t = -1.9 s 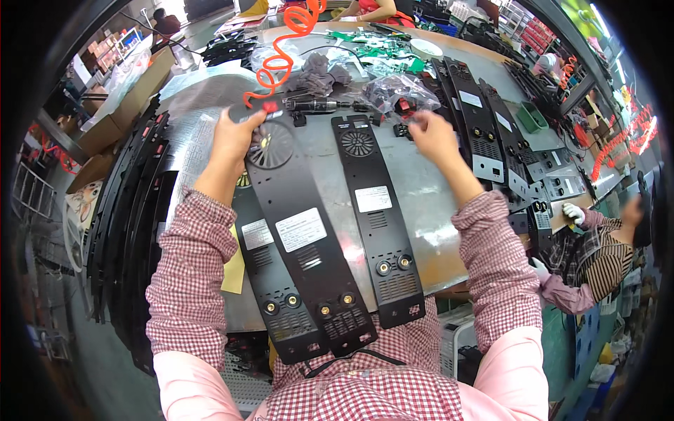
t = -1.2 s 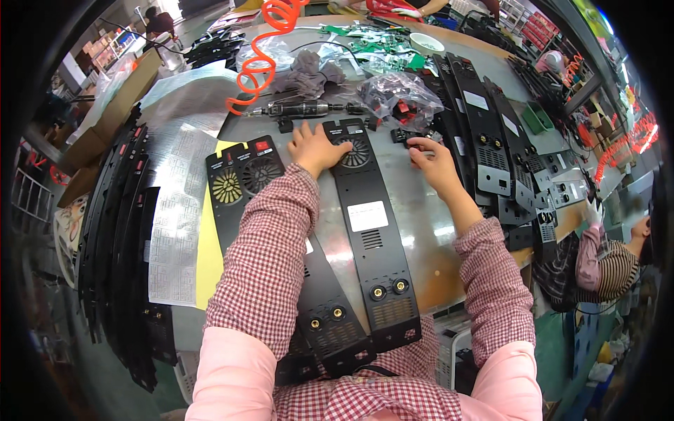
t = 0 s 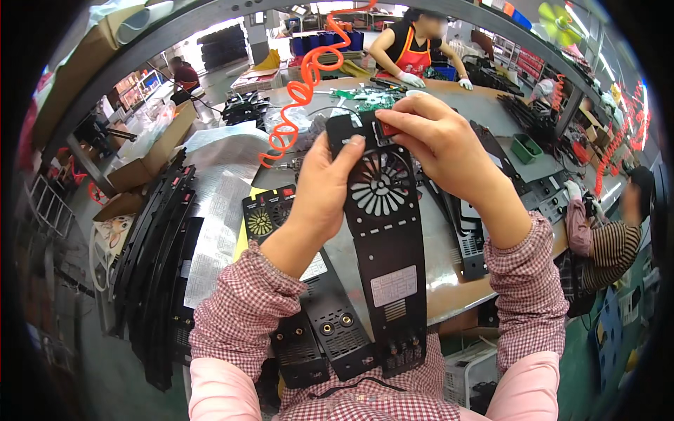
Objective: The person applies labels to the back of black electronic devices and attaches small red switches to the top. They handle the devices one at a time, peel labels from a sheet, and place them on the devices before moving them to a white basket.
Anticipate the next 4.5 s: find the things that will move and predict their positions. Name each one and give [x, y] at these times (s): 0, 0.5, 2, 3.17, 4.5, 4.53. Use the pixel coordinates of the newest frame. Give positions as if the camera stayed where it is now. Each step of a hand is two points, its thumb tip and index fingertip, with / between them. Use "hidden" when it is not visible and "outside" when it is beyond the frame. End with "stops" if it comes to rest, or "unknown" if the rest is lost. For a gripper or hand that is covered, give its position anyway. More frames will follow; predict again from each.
black panel with white label: [282, 310] [282, 310] [279, 290] [282, 281] hidden hidden
black panel with white label: [319, 279] [319, 279] [310, 279] [290, 277] hidden hidden
black panel with white label: [391, 258] [394, 267] [335, 270] [319, 260] [281, 280] [286, 278]
small red rocker switch: [386, 127] [393, 127] [296, 180] [276, 175] [231, 149] [235, 143]
left hand: [360, 139]/[365, 127] [365, 136]/[367, 124] [272, 288]/[261, 275] [281, 270]/[290, 262] [273, 294]/[260, 255] [276, 292]/[265, 254]
right hand: [402, 139]/[386, 117] [396, 118]/[392, 94] [321, 239]/[327, 232] [303, 228]/[306, 235] [307, 325]/[326, 276] [311, 325]/[330, 275]

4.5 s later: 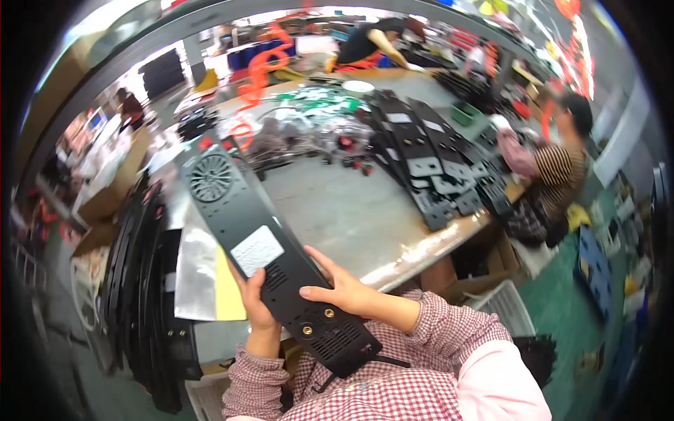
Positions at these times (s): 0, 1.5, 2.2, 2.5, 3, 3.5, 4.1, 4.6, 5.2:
black panel with white label: [268, 262] [410, 145] [441, 150] [438, 148] [430, 143] [433, 142] [432, 130] stops
small red rocker switch: [204, 143] hidden [465, 105] [464, 104] [444, 95] [450, 97] hidden hidden hidden
left hand: [262, 274]/[244, 244] [420, 130]/[404, 122] [452, 147]/[442, 132] [453, 146]/[441, 134] [451, 161]/[443, 147] [443, 168]/[436, 155] [437, 272]/[458, 255] [429, 261]/[447, 251] [425, 258]/[438, 251]
right hand: [302, 294]/[307, 251] [461, 164]/[460, 167] [465, 169]/[476, 164] [452, 175]/[472, 159] [462, 175]/[466, 151] [457, 170]/[465, 146] [491, 274]/[494, 269] [498, 391]/[507, 396] [509, 383]/[516, 394]

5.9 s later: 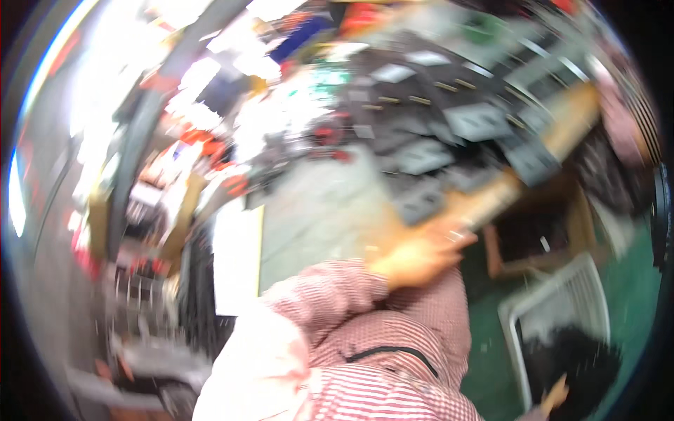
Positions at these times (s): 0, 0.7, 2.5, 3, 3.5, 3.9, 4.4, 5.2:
black vented panel with brass terminals: hidden hidden [601, 157] [306, 246] [309, 260] [300, 251] [306, 250] [252, 214]
black vented panel with brass terminals: hidden hidden [580, 155] [304, 253] [290, 273] [291, 273] [287, 277] [284, 278]
black vented panel with brass terminals: hidden hidden hidden hidden [261, 263] [261, 262] [261, 267] [236, 279]
left hand: [435, 269]/[450, 259] [400, 299]/[412, 277] [371, 303]/[392, 259] [301, 272]/[312, 260] [286, 274]/[282, 262] [282, 277]/[282, 264] [278, 278]/[278, 268] [252, 250]/[251, 238]
right hand: [568, 364]/[566, 372] [538, 289]/[547, 297] unknown

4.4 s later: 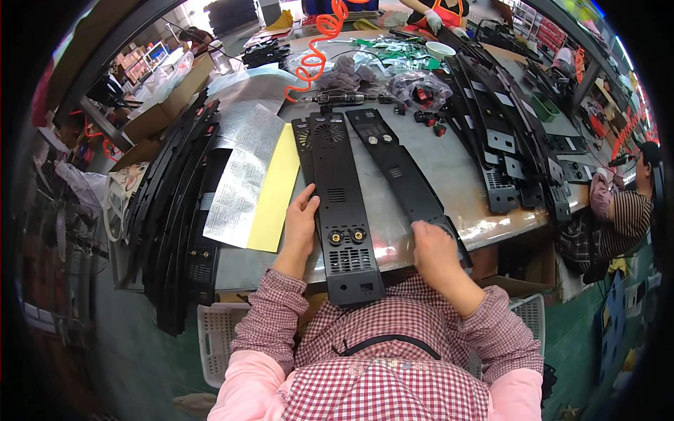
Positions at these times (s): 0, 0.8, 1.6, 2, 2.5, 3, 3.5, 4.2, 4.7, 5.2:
black vented panel with brass terminals: [402, 181] [513, 127] [418, 195] [417, 190] [417, 190] [417, 190] [417, 190] [417, 190] [418, 188] [408, 189]
black vented panel with brass terminals: [338, 200] [334, 200] [334, 200] [334, 200] [347, 197] [350, 195] [358, 186] [374, 197] [370, 197] [366, 194]
black vented panel with brass terminals: [310, 174] [312, 171] [312, 171] [312, 171] [315, 190] [313, 193] [317, 191] [323, 200] stops
left hand: [319, 198]/[316, 185] [441, 149]/[437, 136] [320, 208]/[306, 194] [309, 215]/[310, 197] [320, 215]/[319, 196] [323, 215]/[325, 195] [333, 212]/[328, 198] [357, 231]/[342, 193] [388, 310]/[395, 256] [367, 308]/[379, 258]
right hand: [423, 245]/[419, 226] [597, 155]/[635, 129] [433, 208]/[441, 186] [353, 235]/[369, 195] [328, 241]/[349, 193] [324, 253]/[343, 203] [340, 237]/[350, 189] [374, 258]/[371, 211] [439, 257]/[446, 221] [419, 258]/[422, 231]

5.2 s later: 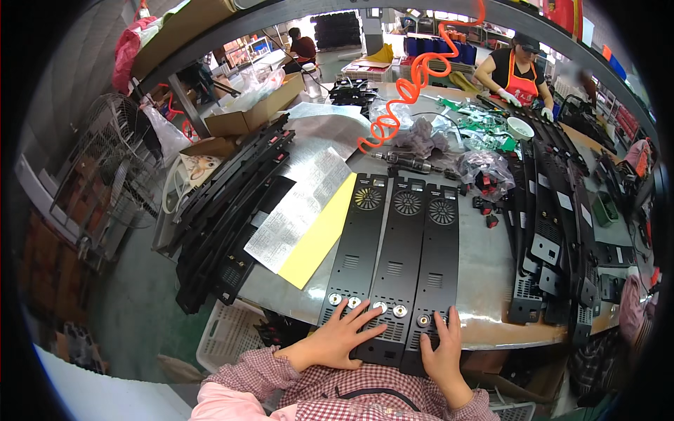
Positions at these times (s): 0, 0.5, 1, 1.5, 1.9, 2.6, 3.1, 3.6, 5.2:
yellow-backed sheet of silver labels: [302, 218] [302, 218] [302, 218] [302, 218] [302, 218] [302, 218] [302, 218] [302, 218] [335, 356]
left hand: [358, 363]/[386, 326] [311, 356]/[305, 346] [359, 329]/[360, 319] [371, 342]/[378, 334] [332, 313]/[333, 304] [309, 293]/[307, 284] [294, 359]/[297, 352] [352, 305]/[349, 273] [275, 325]/[280, 322]
right hand: [424, 338]/[437, 315] [479, 355]/[485, 346] [466, 339]/[467, 337] [464, 329]/[467, 327] [458, 325]/[462, 321] [478, 321]/[484, 315] [482, 376]/[486, 372] [437, 326]/[447, 305] [455, 372]/[450, 355]

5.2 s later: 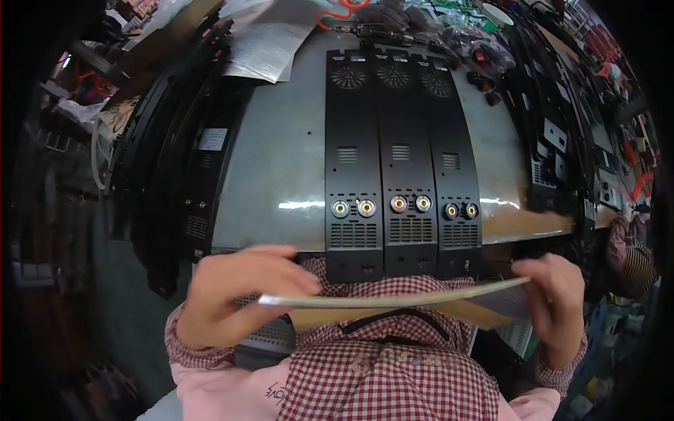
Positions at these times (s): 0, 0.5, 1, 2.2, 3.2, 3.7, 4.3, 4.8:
yellow-backed sheet of silver labels: [395, 303] [391, 229] [378, 213] [379, 197] stops
silver printed label: hidden [355, 180] [348, 175] [353, 127] [352, 135] stops
left hand: [291, 288]/[296, 279] [338, 170]/[350, 179] [326, 158]/[340, 173] [332, 132]/[328, 134] [333, 143]/[324, 147] stops
right hand: [526, 282]/[522, 262] [376, 187]/[367, 155] [356, 180]/[343, 162] [363, 123]/[367, 101] [363, 130]/[364, 104] stops

